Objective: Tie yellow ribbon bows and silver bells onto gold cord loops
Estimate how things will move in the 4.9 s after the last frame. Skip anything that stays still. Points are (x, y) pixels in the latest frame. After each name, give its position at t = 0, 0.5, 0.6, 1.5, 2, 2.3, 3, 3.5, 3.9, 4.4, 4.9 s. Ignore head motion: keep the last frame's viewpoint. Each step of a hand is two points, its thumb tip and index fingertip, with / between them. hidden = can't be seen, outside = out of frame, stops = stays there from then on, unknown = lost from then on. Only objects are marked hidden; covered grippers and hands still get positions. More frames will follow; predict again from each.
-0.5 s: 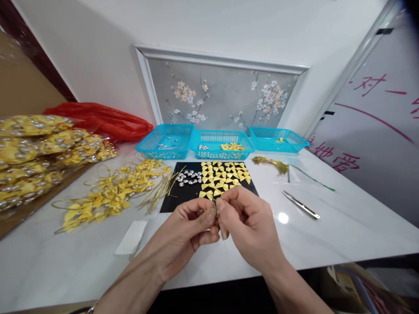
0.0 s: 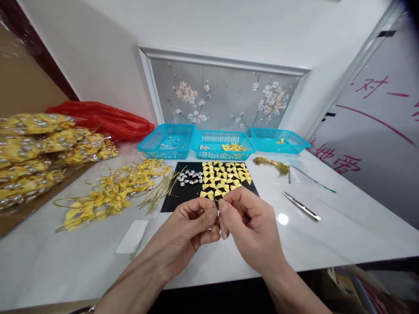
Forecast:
left hand: (222, 207)/(219, 218) (224, 211)/(220, 221) (224, 212)/(220, 220) (221, 210)/(217, 224) (220, 209)/(218, 224) (220, 209)/(218, 224) (221, 209)/(217, 225) (220, 208)/(218, 223) (218, 210)/(216, 224) (213, 212)/(209, 225) (216, 210)/(213, 223)

